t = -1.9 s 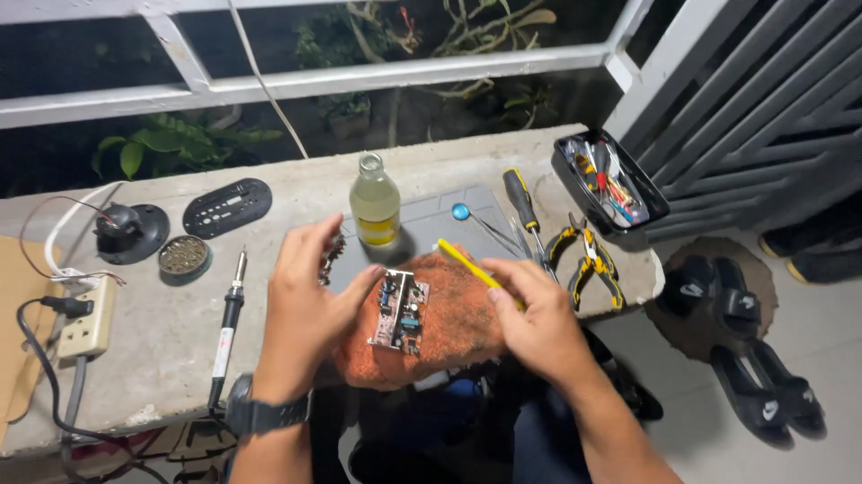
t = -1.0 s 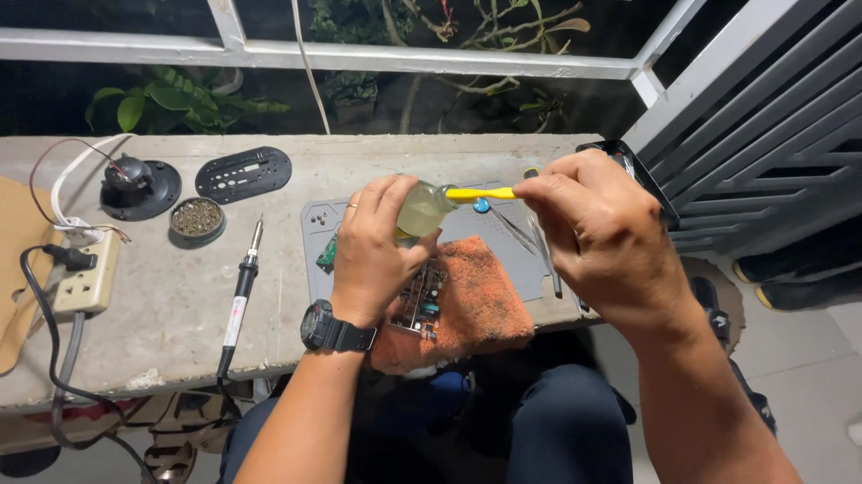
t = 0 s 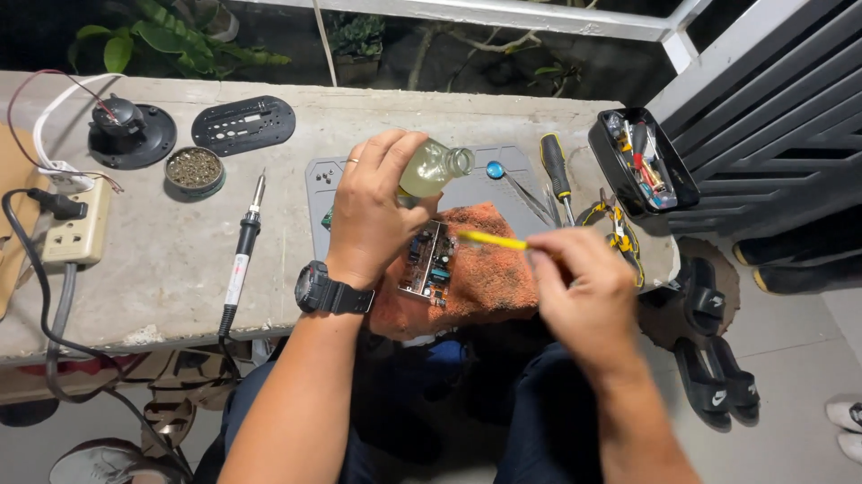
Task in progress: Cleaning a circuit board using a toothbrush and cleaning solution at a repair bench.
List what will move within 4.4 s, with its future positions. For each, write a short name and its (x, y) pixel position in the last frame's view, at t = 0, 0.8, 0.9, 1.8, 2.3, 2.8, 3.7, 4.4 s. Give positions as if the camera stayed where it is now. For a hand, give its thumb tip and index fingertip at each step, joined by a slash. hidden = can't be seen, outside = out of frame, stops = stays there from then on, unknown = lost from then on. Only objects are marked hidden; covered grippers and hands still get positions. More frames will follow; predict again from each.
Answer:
yellow toothbrush: (504, 242) (521, 248) (550, 223) (475, 177) (516, 237) (467, 293) stops
glass bottle with yellow label: (423, 171) (430, 178) (432, 176) (438, 176) (427, 149) (417, 145) stops
left hand: (438, 194)/(426, 136) (444, 201)/(432, 141) (446, 202)/(434, 142) (435, 203)/(443, 145) (443, 173)/(420, 111) (442, 171)/(394, 105) (435, 238)/(445, 222) (429, 235)/(445, 224)
right hand: (539, 251)/(526, 246) (540, 266)/(533, 268) (574, 244)/(566, 242) (500, 176)/(501, 183) (548, 248)/(540, 242) (499, 305)/(489, 303) (500, 309)/(478, 306) (500, 310)/(480, 310)

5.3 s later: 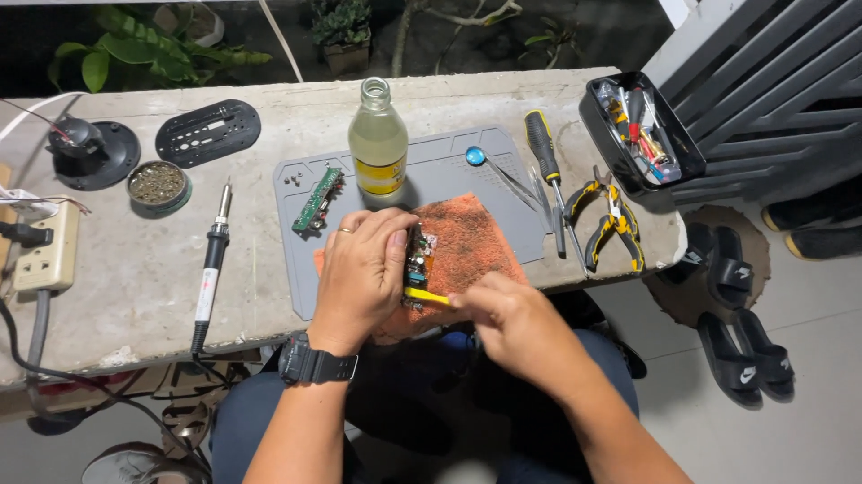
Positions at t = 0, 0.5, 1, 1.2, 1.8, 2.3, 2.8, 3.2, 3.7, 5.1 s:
yellow toothbrush: (442, 298) (440, 300) (439, 302) (438, 301) (442, 295) (438, 292) (455, 286) (456, 281) (501, 292) (465, 305)
brown circuit board with heatsink: (416, 259) (416, 260) (416, 259) (419, 261) (409, 259) (405, 265) (402, 254) (403, 250) (413, 273) (401, 277)
left hand: (398, 236)/(420, 218) (397, 236)/(419, 221) (399, 235)/(419, 219) (401, 235)/(421, 220) (419, 257)/(419, 217) (427, 302)/(402, 206) (440, 288)/(371, 198) (436, 279)/(368, 202) (443, 303)/(372, 228) (443, 304)/(357, 242)
right hand: (477, 312)/(462, 319) (472, 315)/(455, 320) (472, 320)/(457, 323) (466, 319)/(453, 325) (480, 312)/(463, 317) (476, 326)/(442, 294) (489, 319)/(469, 300) (487, 315)/(468, 295) (520, 309)/(503, 285) (485, 325)/(480, 320)

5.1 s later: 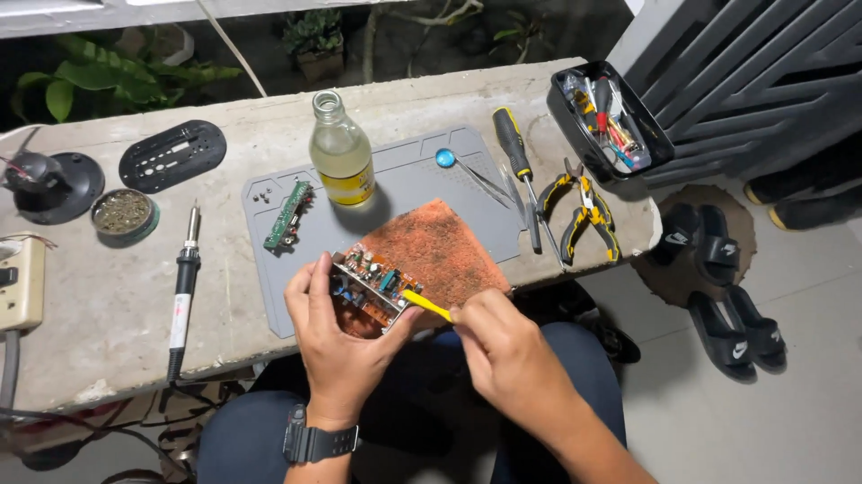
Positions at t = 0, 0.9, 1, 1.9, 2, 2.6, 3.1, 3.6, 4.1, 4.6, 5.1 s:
brown circuit board with heatsink: (370, 288) (363, 289) (360, 289) (393, 306) (391, 305) (390, 304) (384, 303) (366, 294) (365, 291) (361, 289) (378, 295)
left hand: (417, 310)/(323, 256) (407, 304)/(313, 256) (405, 302)/(307, 254) (423, 353)/(354, 254) (419, 350)/(348, 250) (418, 346)/(358, 248) (407, 350)/(347, 248) (399, 340)/(321, 247) (403, 328)/(316, 247) (399, 327)/(309, 245) (412, 337)/(326, 244)
right hand: (460, 329)/(454, 325) (451, 329)/(446, 329) (458, 332)/(453, 333) (475, 312)/(454, 306) (468, 316)/(443, 314) (494, 314)/(464, 300) (480, 319)/(457, 314) (459, 334)/(450, 328) (444, 329)/(443, 329) (450, 333)/(444, 331) (460, 324)/(451, 316)

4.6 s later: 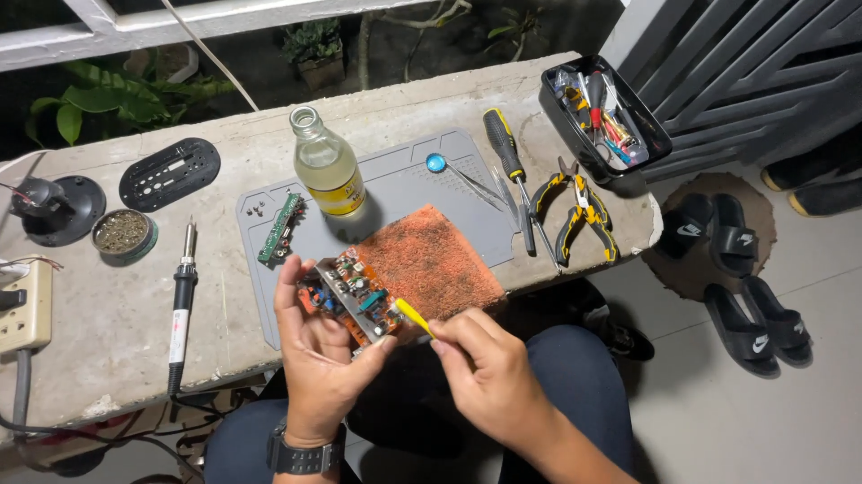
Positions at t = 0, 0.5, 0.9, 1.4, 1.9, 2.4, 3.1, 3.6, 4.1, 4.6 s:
yellow toothbrush: (422, 321) (429, 317) (424, 328) (446, 291) (416, 313) (419, 312) (415, 306) (458, 294) (418, 324) (455, 306)
brown circuit board with heatsink: (349, 300) (365, 305) (371, 312) (373, 311) (374, 316) (377, 315) (372, 318) (357, 314) (369, 332) (373, 337)
left hand: (387, 337)/(296, 258) (400, 347)/(313, 256) (401, 357)/(330, 258) (406, 347)/(335, 259) (409, 353)/(328, 267) (409, 352)/(329, 265) (405, 361)/(326, 265) (385, 358)/(309, 261) (386, 379)/(339, 262) (379, 384)/(355, 266)
right hand: (439, 342)/(433, 340) (450, 331)/(440, 324) (455, 329)/(437, 325) (462, 307)/(454, 300) (434, 331)/(430, 330) (438, 329)/(432, 325) (433, 320)/(429, 321) (470, 306)/(461, 301) (445, 324)/(430, 322) (491, 312)/(464, 301)

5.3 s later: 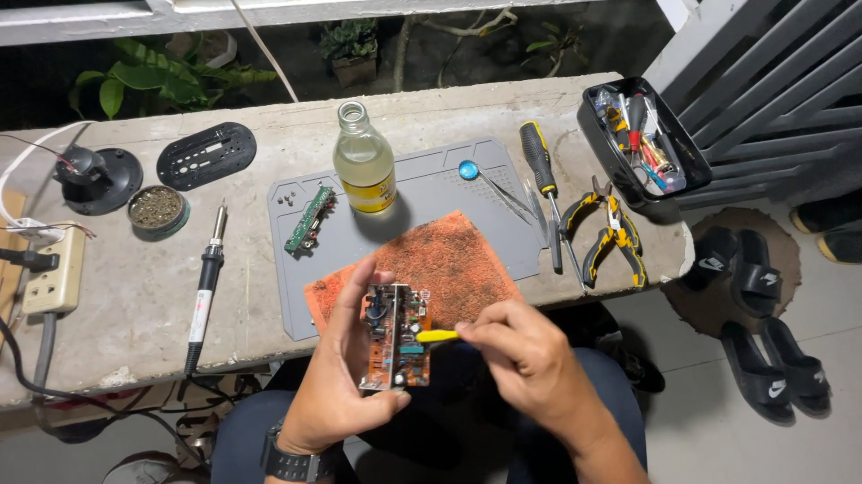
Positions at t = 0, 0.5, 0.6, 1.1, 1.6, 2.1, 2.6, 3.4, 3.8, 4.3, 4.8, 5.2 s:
yellow toothbrush: (448, 335) (495, 301) (492, 290) (504, 271) (499, 286) (514, 276) (502, 282) (462, 204) (472, 225) stops
brown circuit board with heatsink: (395, 336) (407, 329) (417, 330) (465, 302) (458, 289) (424, 283) (396, 289) (398, 260) stops
narrow green circuit board: (310, 221) (310, 221) (310, 221) (310, 221) (310, 221) (310, 221) (310, 221) (310, 221) (310, 221) (321, 202) (323, 202) (319, 190)
left hand: (409, 390)/(373, 261) (432, 373)/(399, 262) (430, 359)/(423, 262) (489, 355)/(515, 323) (475, 357)/(507, 328) (452, 319)/(428, 240) (410, 339)/(377, 240) (342, 259)/(346, 237) (321, 256)/(326, 237) (325, 224)/(311, 200) (320, 220)/(311, 195) (310, 208)/(305, 186)
right hand: (483, 339)/(460, 332) (509, 309)/(496, 299) (509, 307)/(498, 291) (517, 292)/(504, 278) (514, 300)/(500, 287) (525, 293)/(514, 278) (479, 284)/(482, 273) (464, 219)/(462, 214) (465, 235)/(451, 224) stops

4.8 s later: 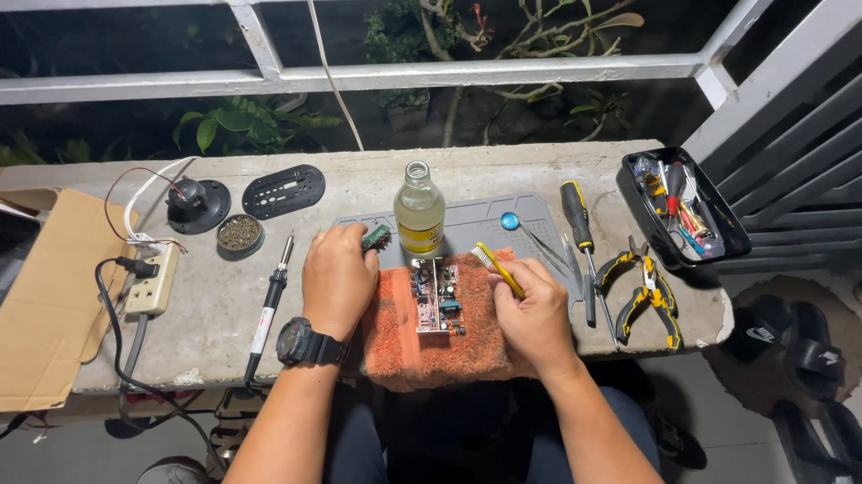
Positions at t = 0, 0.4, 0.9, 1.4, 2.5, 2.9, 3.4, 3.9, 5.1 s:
yellow toothbrush: (505, 274) (506, 276) (505, 275) (507, 277) (438, 472) (443, 479) (428, 471) (508, 301) (481, 194)
narrow green circuit board: (374, 238) (372, 227) (368, 224) (367, 226) (351, 240) stops
left hand: (371, 254)/(365, 232) (363, 243)/(361, 223) (363, 233)/(362, 218) (362, 232)/(364, 215) outside outside (508, 471)/(504, 481) (414, 279)/(376, 217) (440, 223)/(413, 177)
right hand: (497, 277)/(485, 272) (496, 278)/(485, 271) (497, 279)/(486, 274) (497, 280)/(487, 274) (405, 479)/(384, 477) outside/(389, 479) (426, 483)/(391, 478) (527, 327)/(504, 296) (523, 201)/(507, 183)

